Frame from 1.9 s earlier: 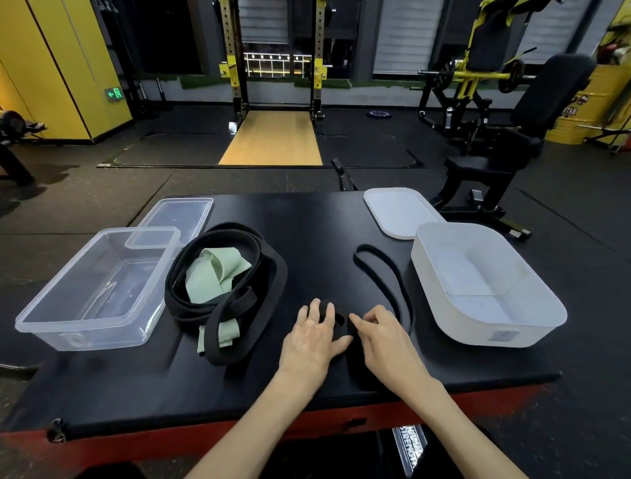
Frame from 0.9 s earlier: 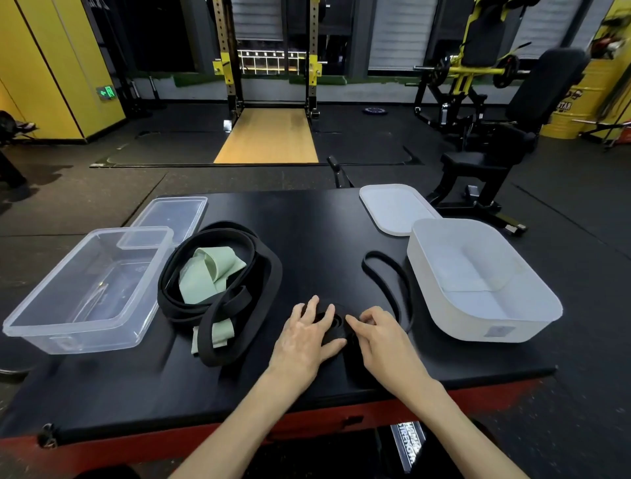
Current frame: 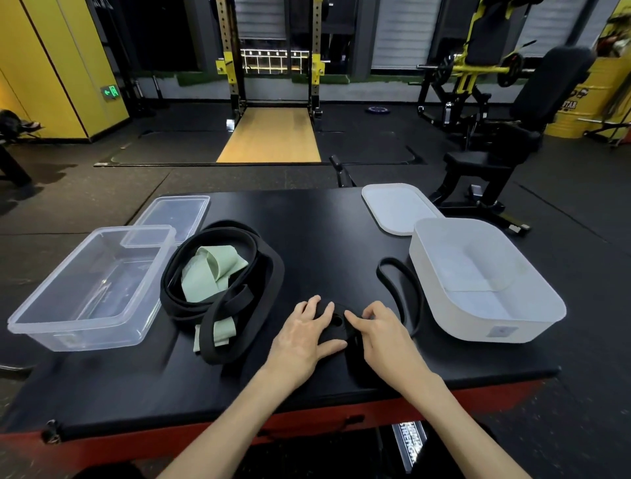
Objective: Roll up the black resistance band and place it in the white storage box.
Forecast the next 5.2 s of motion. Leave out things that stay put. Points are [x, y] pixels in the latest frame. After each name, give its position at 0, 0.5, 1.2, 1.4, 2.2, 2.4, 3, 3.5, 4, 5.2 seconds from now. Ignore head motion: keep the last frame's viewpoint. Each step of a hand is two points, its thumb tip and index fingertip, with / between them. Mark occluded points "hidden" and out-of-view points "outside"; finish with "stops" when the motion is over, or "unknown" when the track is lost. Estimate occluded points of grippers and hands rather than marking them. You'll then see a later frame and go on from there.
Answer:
left hand: [344, 335]/[334, 296] [342, 349]/[332, 295] [343, 330]/[325, 293] [345, 327]/[318, 292] [340, 336]/[330, 297] [345, 333]/[324, 295] [341, 343]/[351, 305] [354, 343]/[335, 299] [338, 354]/[347, 303] [343, 347]/[339, 300]
right hand: [365, 330]/[346, 310] [367, 343]/[345, 321] [372, 329]/[351, 302] [360, 331]/[346, 305] [372, 339]/[355, 315] [366, 329]/[352, 304] [369, 358]/[354, 326] [369, 356]/[350, 324] [366, 336]/[346, 315] [372, 323]/[353, 301]

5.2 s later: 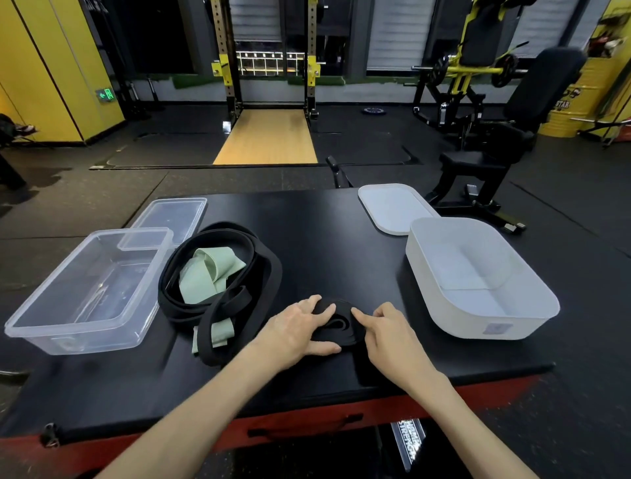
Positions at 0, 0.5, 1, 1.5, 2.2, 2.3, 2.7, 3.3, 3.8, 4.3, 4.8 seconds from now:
black resistance band: [335, 324] [337, 320] [339, 324] [339, 323] [339, 320] [339, 319] [333, 323] [326, 321] [355, 308] [440, 242] [464, 247]
left hand: [341, 346]/[337, 300] [352, 346]/[323, 294] [346, 345]/[346, 303] [349, 346]/[335, 299] [350, 337]/[334, 297] [352, 332]/[330, 296] [322, 318]/[312, 301] [316, 314]/[306, 296] [310, 289]/[311, 282] [337, 305]/[324, 276] [343, 304]/[325, 272]
right hand: [370, 322]/[351, 300] [364, 331]/[358, 323] [367, 330]/[359, 312] [365, 339]/[360, 320] [369, 338]/[365, 322] [367, 342]/[361, 324] [353, 339]/[356, 342] [338, 312]/[348, 295] [357, 297]/[378, 279] [438, 235]/[472, 223] [456, 243]/[477, 224]

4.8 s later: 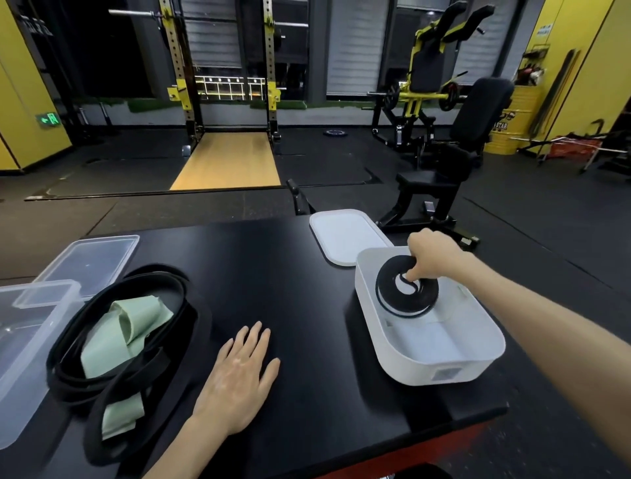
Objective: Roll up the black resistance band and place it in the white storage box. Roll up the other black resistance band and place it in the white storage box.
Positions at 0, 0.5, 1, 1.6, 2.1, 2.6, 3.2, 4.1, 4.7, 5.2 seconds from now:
black resistance band: [406, 285] [401, 295] [398, 293] [391, 296] [395, 285] [392, 289] stops
black resistance band: [133, 363] [133, 363] [133, 363] [133, 363] [133, 363] [133, 363] [133, 363] [121, 355] [155, 297] [177, 237]
left hand: [275, 364]/[264, 319] [274, 361]/[263, 319] [274, 362]/[265, 318] [275, 360]/[265, 317] [276, 364]/[266, 318] [273, 356]/[263, 364] [218, 333]/[210, 362] [138, 359]/[134, 335] [187, 318]/[164, 239] [195, 198]/[185, 207]
right hand: [403, 276]/[420, 256] [400, 287]/[410, 278] [402, 274]/[403, 272] [372, 287]/[377, 276] [370, 298]/[380, 277] [375, 267]/[389, 279] [232, 319]/[239, 334] [99, 432]/[105, 402] [140, 263]/[135, 273] [202, 213]/[215, 205]

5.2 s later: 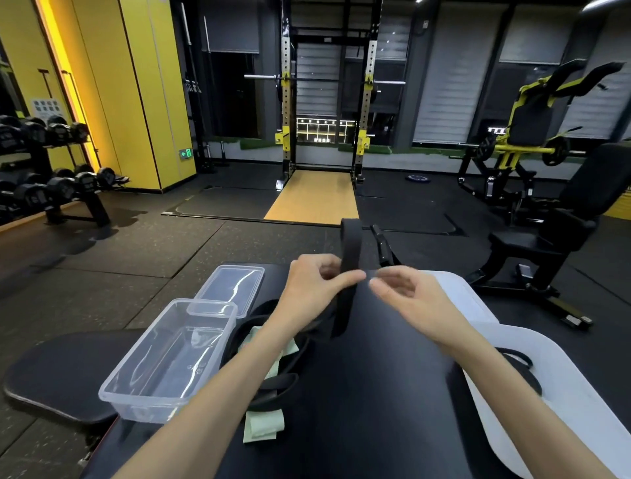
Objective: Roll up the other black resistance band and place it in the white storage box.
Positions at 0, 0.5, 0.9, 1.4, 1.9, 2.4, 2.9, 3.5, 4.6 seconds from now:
black resistance band: [340, 296] [349, 287] [357, 261] [362, 287] [354, 296] [339, 304] [344, 290] [325, 287] [327, 290]
left hand: [364, 273]/[353, 276] [355, 296]/[356, 291] [357, 272]/[363, 282] [369, 229]/[385, 237] [360, 324]/[359, 314] [361, 243]/[371, 254] [366, 204]/[377, 218] [341, 294]/[341, 290] [350, 225]/[364, 238]
right hand: [369, 285]/[372, 276] [349, 271]/[341, 278] [385, 194]/[364, 210] [349, 308]/[340, 297] [374, 234]/[364, 242] [379, 249]/[358, 266] [347, 283]/[337, 280] [346, 245]/[339, 249] [315, 280]/[312, 283]

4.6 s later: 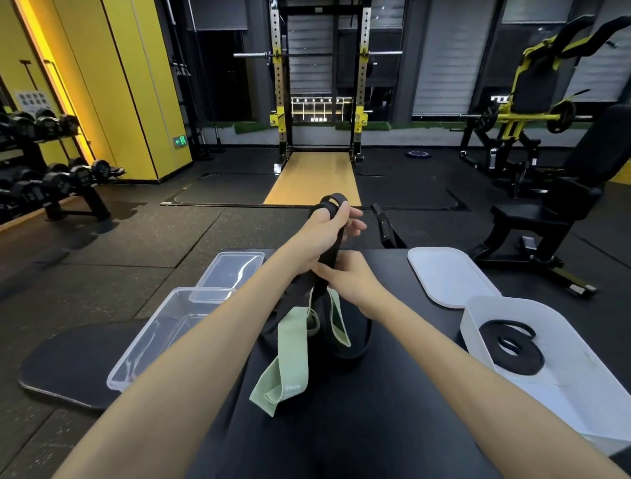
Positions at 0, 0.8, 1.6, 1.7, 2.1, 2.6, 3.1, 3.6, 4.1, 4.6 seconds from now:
black resistance band: [325, 272] [326, 296] [350, 304] [354, 307] [346, 296] [341, 298] [340, 296] [345, 283] [356, 281] [371, 284]
light green resistance band: [294, 346] [309, 334] [294, 325] [290, 316] [280, 327] [282, 346] [290, 345] [291, 360] stops
left hand: [345, 203]/[361, 216] [323, 339]/[308, 312] [288, 293]/[286, 301] [291, 278]/[289, 286] [262, 303]/[266, 298] [286, 342]/[252, 343] [297, 350]/[276, 337] [342, 279]/[331, 262] [375, 231]/[368, 239] [377, 205]/[378, 231]
right hand: [313, 262]/[310, 264] [324, 262]/[332, 269] [342, 264]/[361, 269] [343, 268]/[361, 273] [362, 253]/[370, 263] [360, 248]/[371, 251] [359, 240]/[373, 249] [357, 223]/[349, 228] [375, 214]/[365, 221] [374, 243]/[364, 252]

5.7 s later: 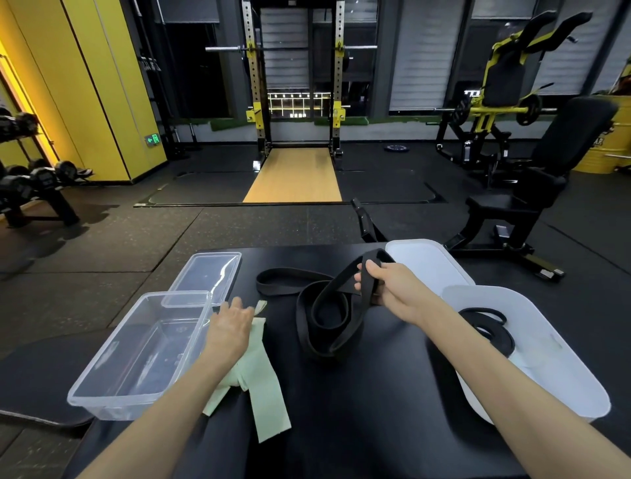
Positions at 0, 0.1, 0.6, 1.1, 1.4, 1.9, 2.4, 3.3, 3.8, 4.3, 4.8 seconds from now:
black resistance band: [332, 301] [331, 302] [340, 292] [335, 315] [337, 321] [340, 319] [338, 324] [340, 305] [342, 279] [360, 231] [362, 237]
light green resistance band: [248, 363] [248, 363] [232, 381] stops
left hand: [236, 320]/[249, 310] [235, 323]/[242, 304] [357, 297]/[360, 300] [352, 302]/[343, 292] [351, 294]/[347, 286] [325, 316]/[338, 274] [322, 310]/[331, 275] [359, 243]/[354, 216] [351, 205]/[361, 197] [363, 72]/[398, 116] [372, 121]/[380, 131]
right hand: [365, 263]/[356, 269] [363, 264]/[354, 270] [354, 261]/[341, 267] [352, 283]/[341, 284] [351, 297]/[341, 295] [348, 322]/[359, 292] [362, 336]/[355, 337] [351, 266]/[342, 259] [365, 200]/[367, 189] [347, 181]/[335, 201] [383, 161]/[356, 175]

